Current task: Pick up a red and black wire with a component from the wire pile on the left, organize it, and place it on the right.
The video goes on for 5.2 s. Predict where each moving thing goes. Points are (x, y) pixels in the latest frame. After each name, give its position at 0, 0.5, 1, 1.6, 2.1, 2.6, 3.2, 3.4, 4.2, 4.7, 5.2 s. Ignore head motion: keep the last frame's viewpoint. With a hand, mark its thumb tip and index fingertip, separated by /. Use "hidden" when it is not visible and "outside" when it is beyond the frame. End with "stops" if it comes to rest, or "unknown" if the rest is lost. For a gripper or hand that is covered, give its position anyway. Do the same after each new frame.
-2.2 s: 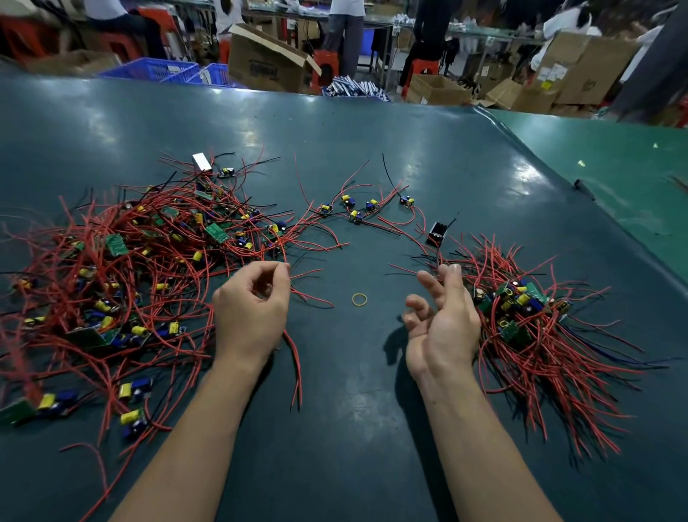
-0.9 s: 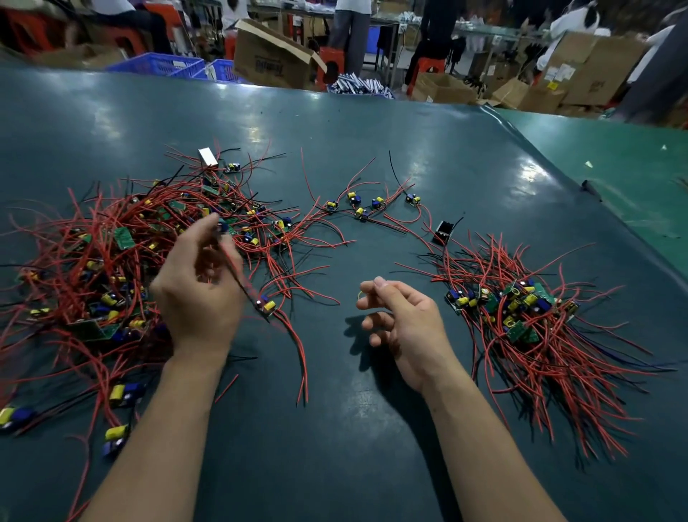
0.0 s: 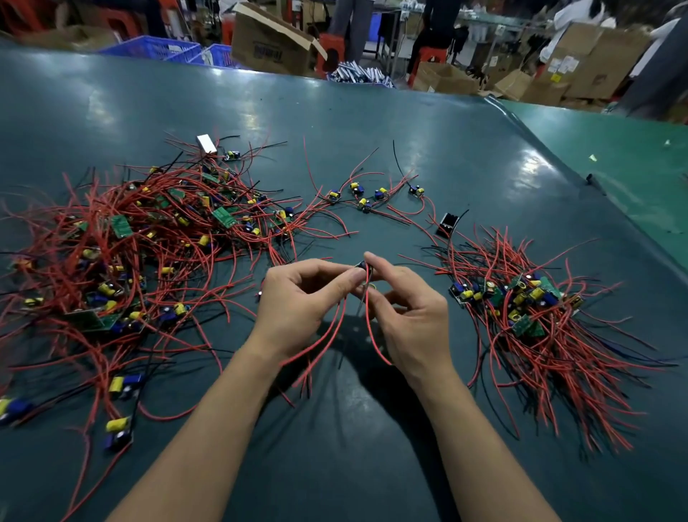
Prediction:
small circuit board with red and black wires: (362, 271) (359, 291) (369, 299) (358, 305) (355, 314) (357, 333) (352, 261) (355, 263) (348, 262) (359, 268) (328, 248)
left hand: (360, 274)/(362, 271) (366, 292)/(365, 292) (358, 297)/(362, 304) (380, 310)/(374, 313) (376, 316)/(364, 325) (394, 339)/(390, 336) (360, 264)/(351, 267) (363, 272)/(355, 265) (359, 267)/(350, 268) (370, 276)/(360, 271) (338, 257)/(325, 265)
right hand: (362, 286)/(369, 251) (371, 285)/(365, 265) (378, 276)/(382, 281) (382, 271)/(377, 281) (427, 259)/(421, 263) (447, 259)/(430, 256) (361, 278)/(348, 268) (371, 274)/(355, 279) (432, 257)/(426, 267) (458, 253)/(453, 258) (488, 262)/(478, 257)

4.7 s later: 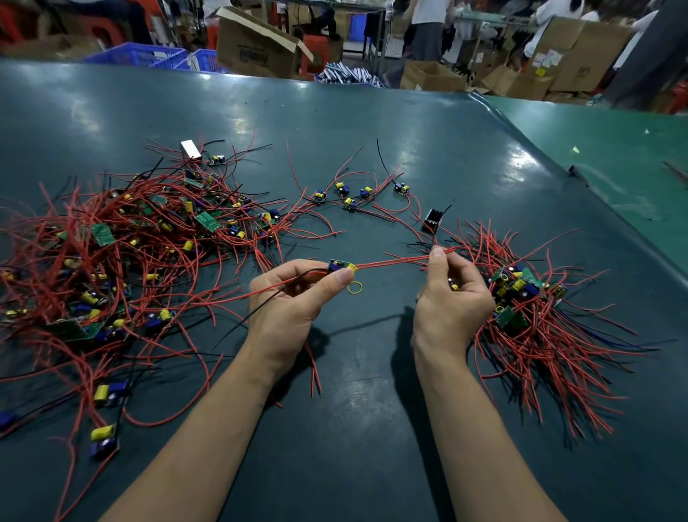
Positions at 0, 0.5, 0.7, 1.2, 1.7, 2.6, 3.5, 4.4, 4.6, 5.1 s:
small circuit board with red and black wires: (341, 267) (308, 248) (300, 241) (338, 295) (481, 288) (531, 287) hidden hidden hidden hidden
small circuit board with red and black wires: hidden hidden hidden hidden hidden hidden hidden (156, 245) (192, 241) (362, 309)
left hand: (350, 274)/(341, 269) (318, 257)/(305, 265) (301, 252)/(295, 253) (339, 287)/(325, 301) (315, 258)/(312, 281) (280, 251)/(271, 271) (176, 262)/(146, 258) (169, 235)/(158, 237) (198, 228)/(190, 232) (383, 303)/(385, 288)
right hand: (439, 248)/(435, 253) (468, 256)/(458, 251) (354, 266)/(350, 282) (328, 295)/(345, 316) (452, 266)/(433, 270) (473, 261)/(464, 274) (374, 270)/(395, 314) (367, 274)/(376, 312) (367, 275)/(374, 311) (355, 290)/(347, 285)

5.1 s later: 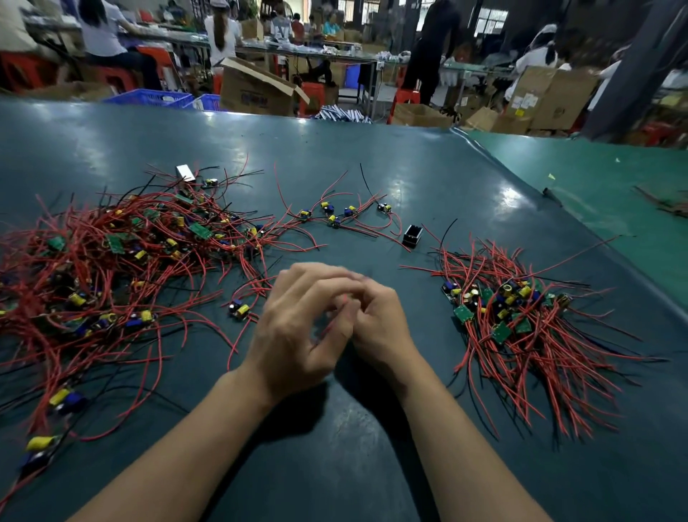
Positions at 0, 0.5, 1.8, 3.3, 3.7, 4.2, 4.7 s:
small circuit board with red and black wires: (335, 309) (344, 276) (332, 277) (315, 264) (309, 262) (296, 262) (330, 297)
left hand: (352, 297)/(355, 286) (352, 290)/(335, 263) (327, 265)/(333, 275) (308, 248)/(319, 267) (300, 250)/(311, 266) (295, 245)/(309, 254) (339, 277)/(334, 304)
right hand: (332, 295)/(323, 289) (366, 258)/(371, 266) (345, 262)/(343, 270) (395, 249)/(389, 260) (406, 246)/(397, 257) (390, 233)/(388, 278) (339, 271)/(323, 277)

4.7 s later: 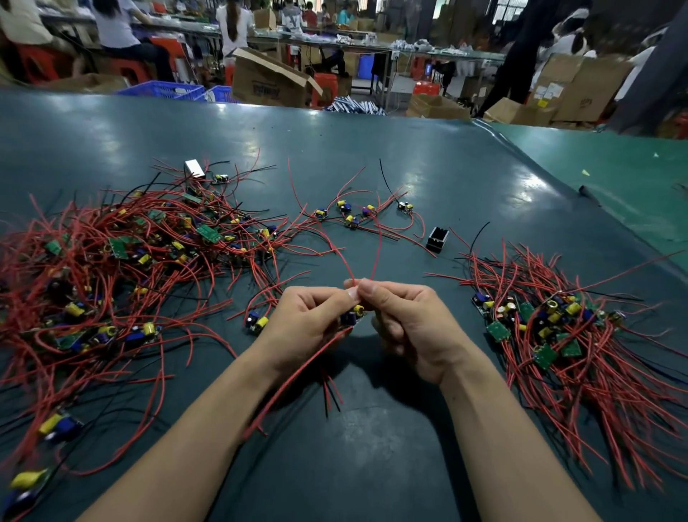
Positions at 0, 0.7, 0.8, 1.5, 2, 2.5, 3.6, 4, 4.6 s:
small circuit board with red and black wires: (351, 314) (336, 315) (337, 316) (337, 328) (335, 333) (340, 322) (513, 272) (514, 337) (514, 337)
small circuit board with red and black wires: (256, 322) (256, 322) (256, 322) (256, 322) (256, 322) (256, 322) (242, 306) (238, 302) (278, 272)
left hand: (362, 291)/(357, 323) (348, 291)/(353, 309) (348, 295)/(353, 309) (356, 309)/(356, 327) (354, 315)/(354, 331) (355, 301)/(353, 319) (296, 253)/(308, 261) (245, 298)/(235, 276) (291, 257)/(290, 245)
right hand: (363, 285)/(343, 290) (376, 267)/(359, 266) (367, 277)/(349, 275) (405, 261)/(404, 271) (408, 257)/(420, 279) (364, 274)/(357, 283) (486, 241)/(468, 257) (446, 264)/(424, 268) (313, 302)/(306, 279)

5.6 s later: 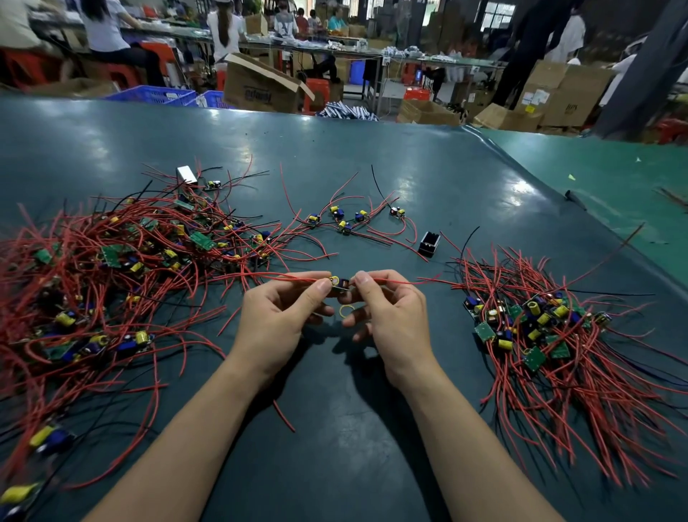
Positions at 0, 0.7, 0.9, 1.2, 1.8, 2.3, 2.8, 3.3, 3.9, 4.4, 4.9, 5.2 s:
small circuit board with red and black wires: (340, 283) (370, 261) (394, 242) (338, 280) (336, 287) (321, 280) (336, 299) (338, 298) (335, 314) (329, 305) (336, 311) (322, 281)
left hand: (325, 286)/(331, 279) (311, 278)/(318, 280) (299, 283)/(304, 275) (336, 294)/(339, 270) (345, 300)/(337, 287) (333, 291)/(322, 278) (352, 324)/(328, 301) (350, 304)/(352, 294) (362, 322)/(351, 318) (355, 311)/(346, 299) (359, 319)/(352, 311) (334, 286)/(317, 265)
right hand: (356, 275)/(354, 283) (371, 269)/(372, 266) (392, 255)/(396, 243) (351, 285)/(348, 269) (353, 272)/(379, 247) (366, 275)/(365, 279) (367, 268)/(366, 282) (373, 269)/(363, 269) (421, 267)/(421, 259) (415, 260)/(418, 264) (409, 266)/(406, 274) (419, 266)/(415, 267)

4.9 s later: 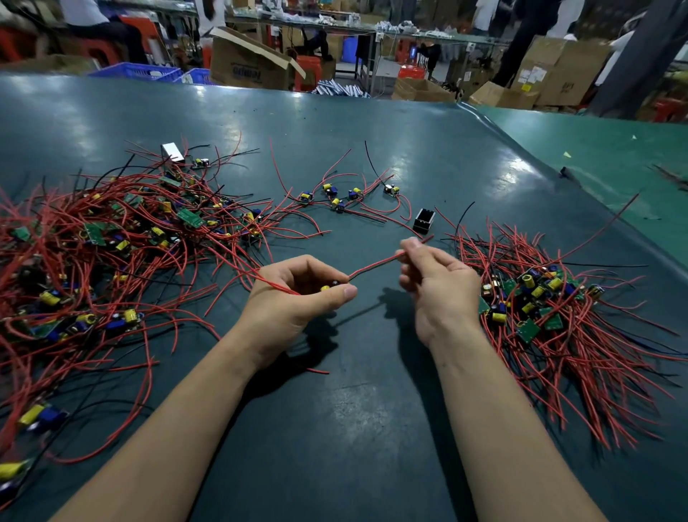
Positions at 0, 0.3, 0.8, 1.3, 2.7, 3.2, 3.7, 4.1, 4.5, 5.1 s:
small circuit board with red and black wires: (330, 286) (315, 255) (315, 286) (332, 310) (333, 315) (322, 298) (342, 262) (498, 274) stops
left hand: (353, 294)/(346, 285) (327, 259)/(310, 239) (320, 251)/(343, 267) (349, 277)/(363, 296) (356, 283)/(371, 311) (335, 264)/(354, 282) (312, 246)/(321, 237) (236, 238)/(237, 225) (171, 266)/(143, 258) (161, 244)/(155, 246)
right hand: (404, 241)/(401, 248) (413, 240)/(410, 242) (374, 233)/(349, 253) (347, 260)/(339, 276) (384, 255)/(372, 255) (398, 234)/(383, 257) (330, 269)/(336, 282) (459, 250)/(454, 254) (410, 248)/(403, 245) (395, 251)/(387, 248)

